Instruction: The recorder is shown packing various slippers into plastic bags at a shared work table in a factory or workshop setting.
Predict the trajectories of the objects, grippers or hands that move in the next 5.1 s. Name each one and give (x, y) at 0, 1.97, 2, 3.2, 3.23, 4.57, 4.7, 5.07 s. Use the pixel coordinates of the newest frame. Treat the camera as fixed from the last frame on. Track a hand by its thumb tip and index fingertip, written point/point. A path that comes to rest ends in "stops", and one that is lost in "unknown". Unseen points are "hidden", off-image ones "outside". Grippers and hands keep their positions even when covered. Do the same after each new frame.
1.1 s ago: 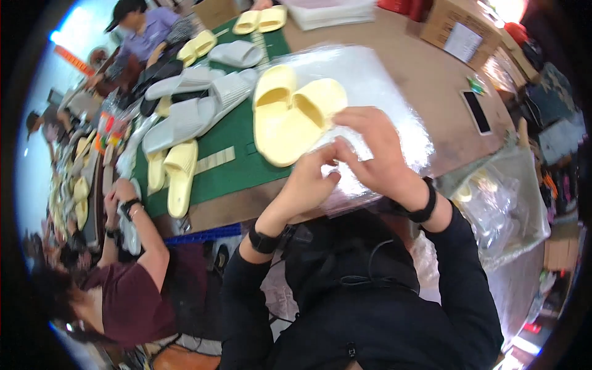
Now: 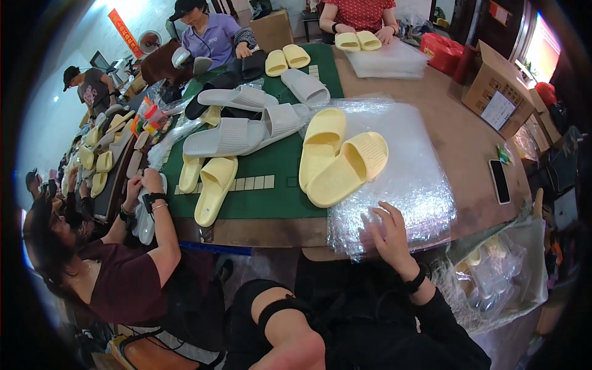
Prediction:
pair of yellow slippers: (339, 159) (339, 159) (339, 159) (341, 150) (341, 150) (388, 171) (387, 170) (393, 167)
right hand: (372, 227)/(376, 211) (372, 226)/(374, 213) (372, 226)/(375, 212) (362, 168)/(363, 153) (364, 167)/(365, 152) (367, 185)/(369, 167) (367, 173)/(373, 159) (384, 173)/(391, 165)

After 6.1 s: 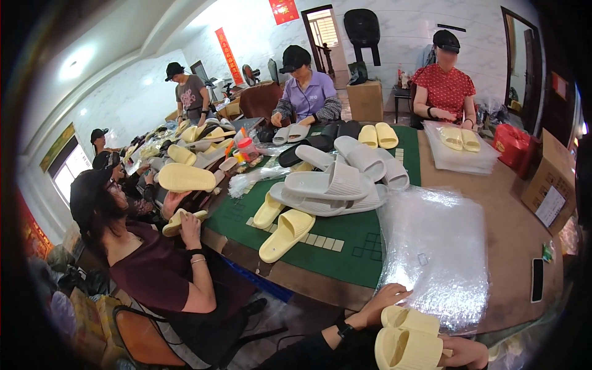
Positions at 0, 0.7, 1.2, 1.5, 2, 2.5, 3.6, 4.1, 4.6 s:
pair of yellow slippers: (408, 340) (415, 329) (431, 311) (434, 298) (434, 285) (443, 261) (435, 255) stops
left hand: (405, 305)/(412, 292) (400, 292)/(403, 287) (400, 297)/(406, 288) (418, 311)/(425, 304) (403, 293)/(398, 274) (410, 297)/(412, 278) (405, 297)/(409, 301) (406, 300)/(407, 304) (410, 302)/(404, 305)
right hand: (435, 365)/(422, 348) (439, 349)/(432, 340) (433, 327)/(439, 323) (433, 317)/(446, 301) (429, 294)/(440, 287) (440, 257)/(455, 254) (414, 307)/(419, 296) (433, 311)/(435, 309) (414, 301)/(414, 298)

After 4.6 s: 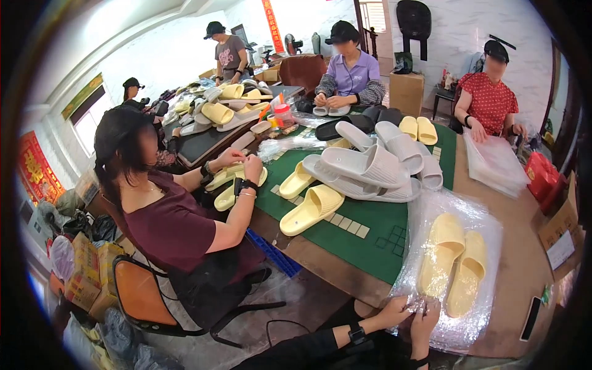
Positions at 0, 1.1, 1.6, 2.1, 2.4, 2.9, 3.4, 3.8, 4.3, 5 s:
left hand: (418, 304)/(410, 306) (404, 301)/(396, 306) (401, 302)/(398, 305) (401, 302)/(398, 304) (402, 302)/(397, 306) (403, 302)/(396, 305) (400, 303)/(399, 302) (405, 303)/(399, 306) stops
right hand: (421, 304)/(422, 300) (410, 301)/(414, 297) stops

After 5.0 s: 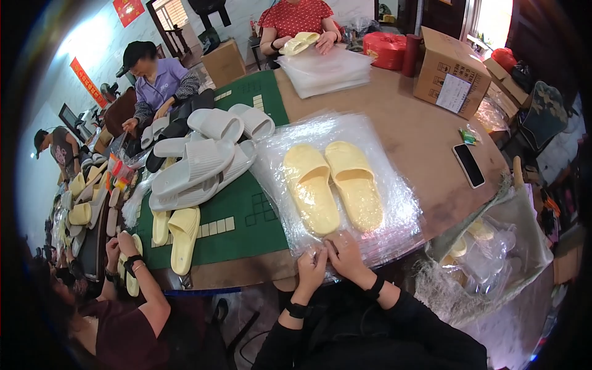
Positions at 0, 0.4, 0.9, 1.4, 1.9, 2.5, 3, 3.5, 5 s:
clear plastic bag: (336, 187) (337, 184) (340, 182) (345, 179) (336, 183) (331, 188) (332, 190) (333, 188) (325, 194)
left hand: (325, 249)/(322, 257) (323, 247)/(323, 253) (319, 255)/(319, 256) (319, 257)/(319, 259) (321, 255)/(320, 254) (332, 248)/(332, 242) (332, 251)/(332, 248) (329, 252)/(329, 251) (309, 252)/(328, 237)
right hand: (328, 244)/(328, 240) (328, 246)/(327, 240) (320, 252)/(319, 244) (320, 253)/(322, 246) (326, 245)/(323, 240) (334, 241)/(332, 242) (334, 242)/(331, 238) (347, 242)/(353, 233) (322, 276)/(328, 283)

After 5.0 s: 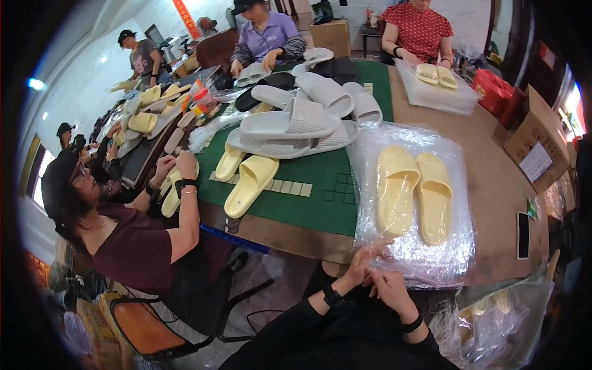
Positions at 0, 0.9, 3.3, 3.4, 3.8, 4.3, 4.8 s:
pair of yellow slippers: (414, 193) (416, 196) (496, 193) stops
clear plastic bag: (413, 202) (414, 202) (496, 204) stops
left hand: (367, 247)/(387, 242) (395, 264)/(404, 256) (391, 256)/(392, 251) (391, 256)/(392, 251) (391, 256)/(392, 251) (372, 237)/(377, 234) (310, 165)/(289, 144)
right hand: (369, 275)/(368, 284) (412, 233)/(404, 227) (395, 251)/(395, 237) stops

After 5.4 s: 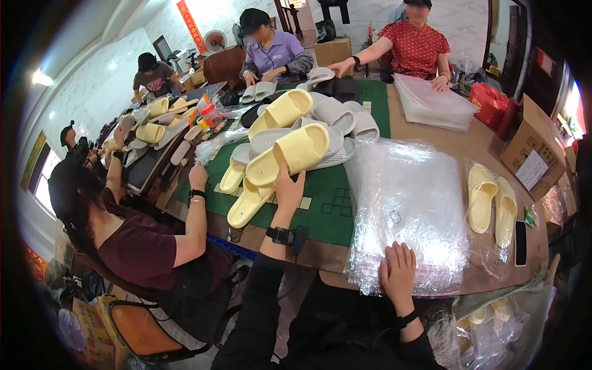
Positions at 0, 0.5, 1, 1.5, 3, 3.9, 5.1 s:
pair of yellow slippers: (285, 137) (312, 162) (378, 198) (384, 235) (376, 231) (418, 213) (405, 208)
left hand: (302, 171)/(283, 159) (326, 191)/(323, 188) (375, 228)/(371, 216) (395, 270)/(396, 259) (391, 248)/(378, 224) (422, 213)/(429, 205) (383, 284)/(389, 268)

